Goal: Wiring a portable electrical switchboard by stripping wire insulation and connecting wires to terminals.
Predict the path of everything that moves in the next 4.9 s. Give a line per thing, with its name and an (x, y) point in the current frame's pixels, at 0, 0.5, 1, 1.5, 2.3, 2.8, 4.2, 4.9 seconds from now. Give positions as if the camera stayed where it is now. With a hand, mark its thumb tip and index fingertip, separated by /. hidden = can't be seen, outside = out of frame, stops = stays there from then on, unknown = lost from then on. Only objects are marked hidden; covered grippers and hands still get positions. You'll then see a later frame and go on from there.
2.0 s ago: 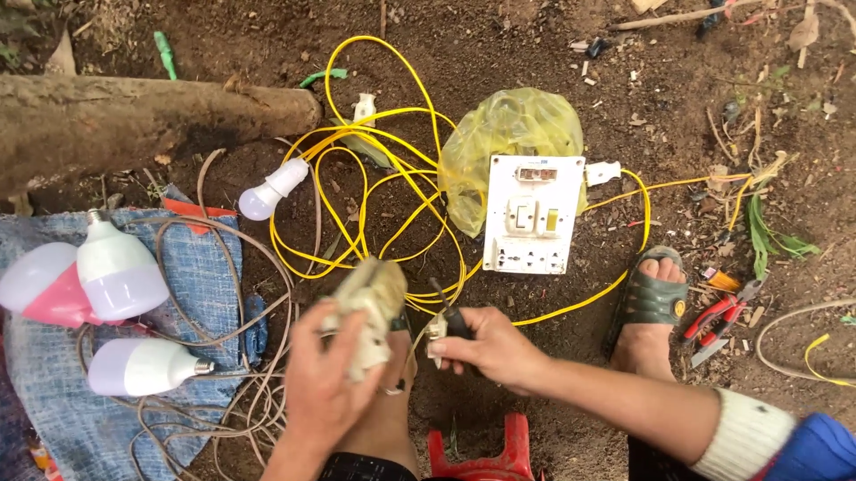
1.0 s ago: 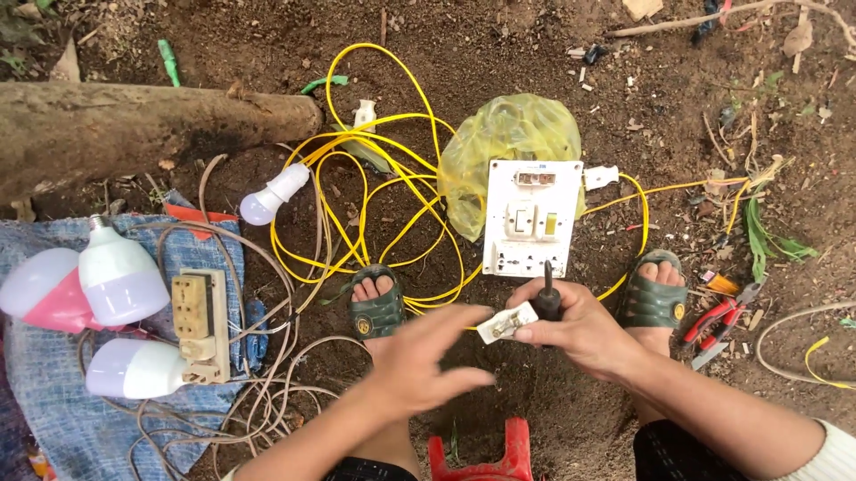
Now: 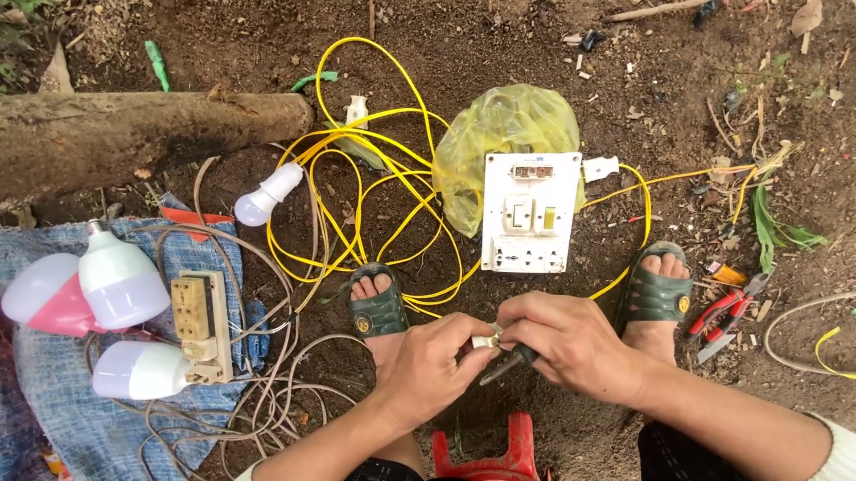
black-handled screwdriver: (519, 357) (528, 341) (528, 336) (623, 260) (587, 209) (588, 220) (563, 165) (560, 161)
small white fuse cover: (486, 341) (482, 338) (491, 331) (594, 268) (559, 231) (545, 221) (530, 170) (526, 170)
left hand: (489, 350)/(488, 337) (487, 348)/(487, 331) (489, 343)/(486, 312) (454, 366)/(443, 331) (533, 231)/(540, 208) (517, 222)/(523, 209) (503, 175)/(505, 165) (502, 172)/(504, 163)
right hand: (516, 340)/(511, 335) (509, 343)/(501, 330) (513, 343)/(508, 332) (602, 274)/(604, 261) (559, 219)/(560, 221) (562, 239)/(560, 222) (545, 180)/(547, 168) (540, 176)/(542, 165)

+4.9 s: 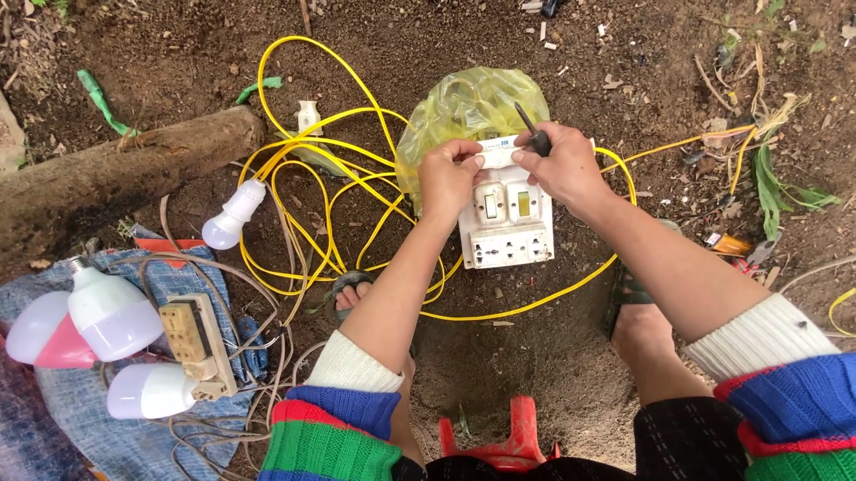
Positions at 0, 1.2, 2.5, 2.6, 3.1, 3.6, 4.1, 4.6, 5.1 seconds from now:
black-handled screwdriver: (539, 140) (538, 146) (603, 246) (602, 250) (594, 255) (576, 251) (565, 250) (562, 233) (594, 215)
left hand: (479, 157)/(480, 147) (494, 161)/(491, 149) (458, 213)/(484, 196) (427, 263)/(452, 239) (397, 312)/(399, 285) (487, 267)/(499, 218) (484, 260)/(499, 214) (404, 302)/(408, 285) (412, 270)/(409, 263)
right hand: (519, 159)/(520, 146) (517, 161)/(522, 148) (599, 261)/(596, 228) (601, 266)/(600, 232) (603, 268)/(605, 244) (591, 269)/(588, 243) (584, 265)/(590, 261) (571, 249)/(587, 248) (567, 235)/(571, 231)

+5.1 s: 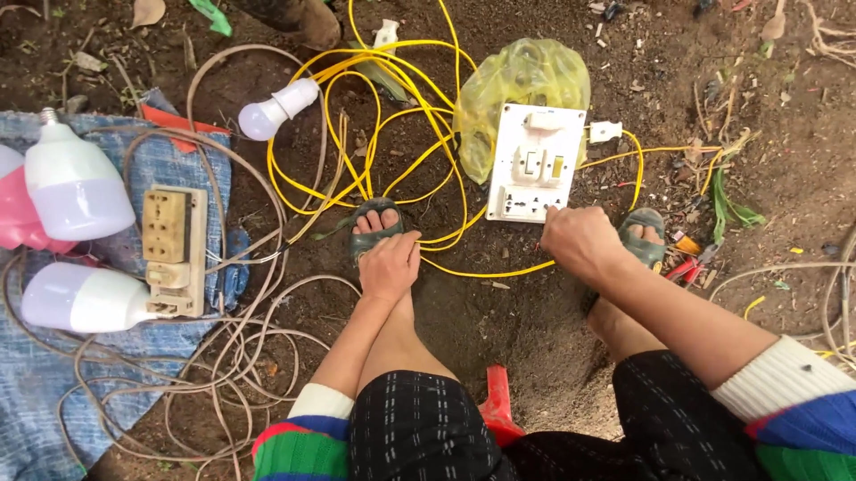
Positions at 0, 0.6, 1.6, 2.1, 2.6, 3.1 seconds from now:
white switchboard: (536, 163) (553, 157) (540, 141) (554, 196) stops
black-handled screwdriver: (604, 192) (673, 145) (658, 206) (630, 217) (695, 225) (792, 371)
left hand: (418, 244)/(416, 237) (505, 228)/(531, 190) (467, 168)/(478, 153) (469, 253)/(477, 241) (356, 328)/(355, 312) (294, 302)/(282, 268)
right hand: (562, 227)/(565, 225) (672, 165)/(671, 146) (629, 212)/(622, 197) (609, 226)/(604, 213) (662, 234)/(656, 219) (741, 367)/(741, 340)

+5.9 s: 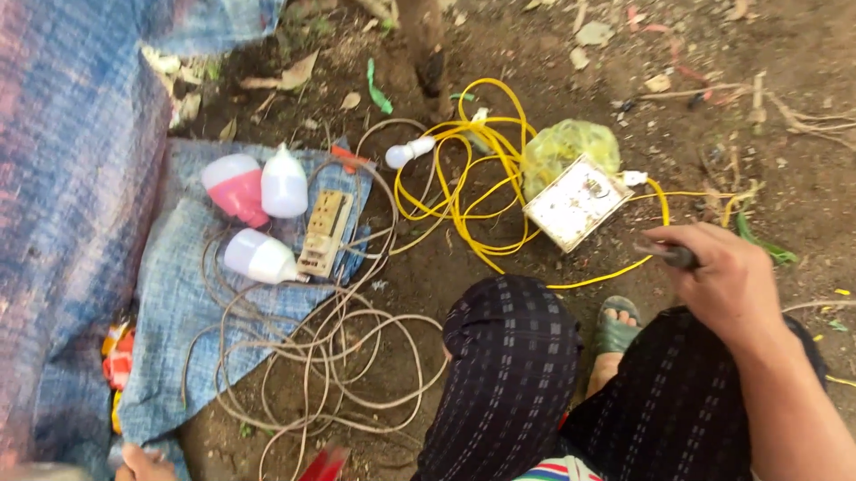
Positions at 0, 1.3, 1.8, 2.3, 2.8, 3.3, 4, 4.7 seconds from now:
old beige socket board: (325, 234) (325, 234) (348, 236) (369, 238) (542, 192) (601, 214) (664, 225) (633, 168)
black-handled screwdriver: (675, 255) hidden (623, 261) (591, 248) (630, 225) (639, 196) (757, 228) (778, 237)
short beige cable with white wire ends: (401, 249) hidden hidden hidden (498, 14) (563, 25) outside (763, 199)
left hand: (120, 441)/(147, 455) (378, 258)/(374, 227) unknown
right hand: (661, 256)/(654, 232) (658, 283)/(645, 248) (632, 260)/(626, 242) (599, 246)/(593, 234) (619, 230)/(612, 212) (615, 206)/(612, 196) (708, 217)/(710, 211) (739, 224)/(730, 209)

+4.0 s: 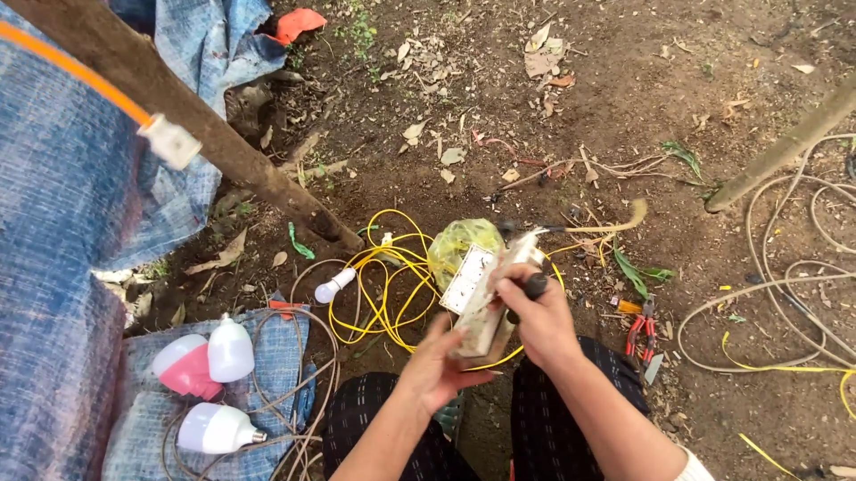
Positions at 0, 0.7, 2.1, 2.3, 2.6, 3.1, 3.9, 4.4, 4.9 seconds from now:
old beige socket board: (495, 302) (439, 273) hidden hidden hidden hidden hidden hidden hidden
black-handled screwdriver: (532, 286) (545, 288) (534, 290) (511, 304) (495, 306) (538, 266) (516, 258) (412, 406) (422, 303)
short beige cable with white wire ends: (588, 228) (532, 263) (512, 269) (481, 307) (467, 324) (460, 326) (454, 288) (431, 286) (392, 252)
left hand: (468, 329)/(453, 304) (468, 328)/(434, 275) unknown
right hand: (499, 289)/(495, 285) (515, 288)/(509, 279) (501, 292)/(493, 279) (482, 314)/(470, 307) (479, 330)/(483, 338) (499, 275)/(489, 257) (479, 261)/(483, 264) (413, 383)/(405, 378) (385, 464)/(369, 454)

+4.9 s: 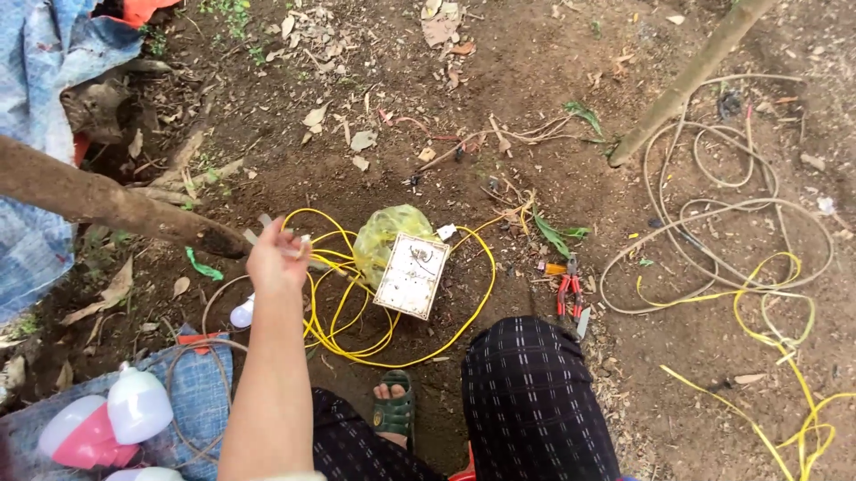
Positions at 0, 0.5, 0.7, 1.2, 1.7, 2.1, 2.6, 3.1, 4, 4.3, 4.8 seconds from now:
white switchboard: (412, 275) (412, 275) (412, 275) (412, 275) (412, 275) (425, 273) (432, 276) (446, 248) (379, 285) (344, 313) (340, 315)
black-handled screwdriver: (369, 329) (365, 253) (436, 208) (606, 149) (570, 187) (556, 177) (547, 172) (574, 195) (483, 254) (449, 258) (449, 232)
short beige cable with white wire ends: (328, 267) (345, 269) (420, 240) (578, 177) (522, 223) (511, 206) (506, 198) (536, 216) (455, 241) (446, 248) (434, 259)
left hand: (274, 218)/(277, 223) (335, 248)/(332, 228) (385, 303)/(430, 289) (708, 479)/(713, 466) (435, 316)/(436, 308) (418, 294)/(409, 278) (414, 290)/(410, 292) (411, 267)/(411, 243) (394, 269)/(372, 229) (370, 290)/(370, 280) (334, 322)/(337, 303)
right hand: outside (350, 268)/(352, 248) (425, 211)/(424, 201) (622, 112)/(625, 98) (543, 165)/(543, 164) (523, 169)/(519, 173) (512, 175)/(512, 174) (533, 190)/(531, 188) (447, 250)/(453, 247) (409, 258)/(414, 250) (421, 223)/(423, 225)

